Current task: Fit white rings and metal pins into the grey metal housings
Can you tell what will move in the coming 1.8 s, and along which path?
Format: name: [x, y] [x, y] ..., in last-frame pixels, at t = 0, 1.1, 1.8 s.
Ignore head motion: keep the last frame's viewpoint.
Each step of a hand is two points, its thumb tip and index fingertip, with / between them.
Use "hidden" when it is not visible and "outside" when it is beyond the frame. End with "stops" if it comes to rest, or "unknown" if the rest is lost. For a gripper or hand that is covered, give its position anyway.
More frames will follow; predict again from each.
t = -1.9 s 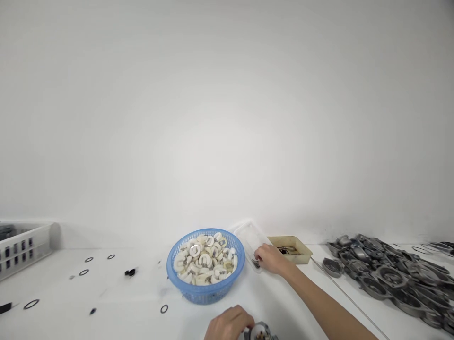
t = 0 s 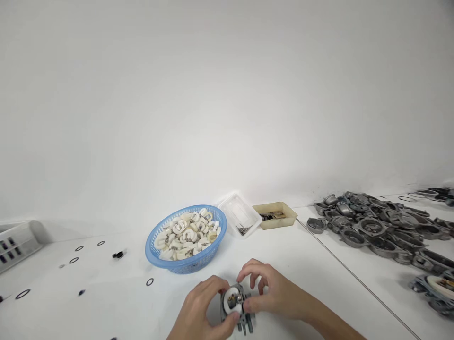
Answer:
right hand: [245, 312]/[237, 285] [244, 309]/[236, 291] [243, 309]/[237, 296]

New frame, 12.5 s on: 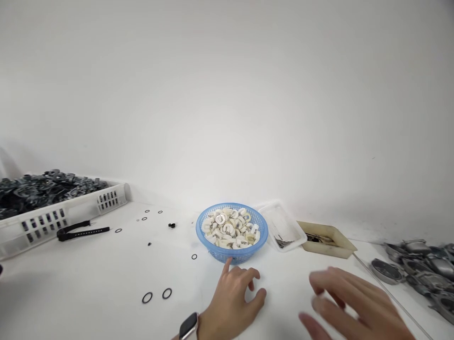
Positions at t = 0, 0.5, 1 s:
left hand: [259, 291]/[262, 283] [260, 294]/[259, 289] [271, 313]/[263, 303]
right hand: [304, 295]/[304, 296] [309, 280]/[305, 275] [298, 300]/[292, 288]

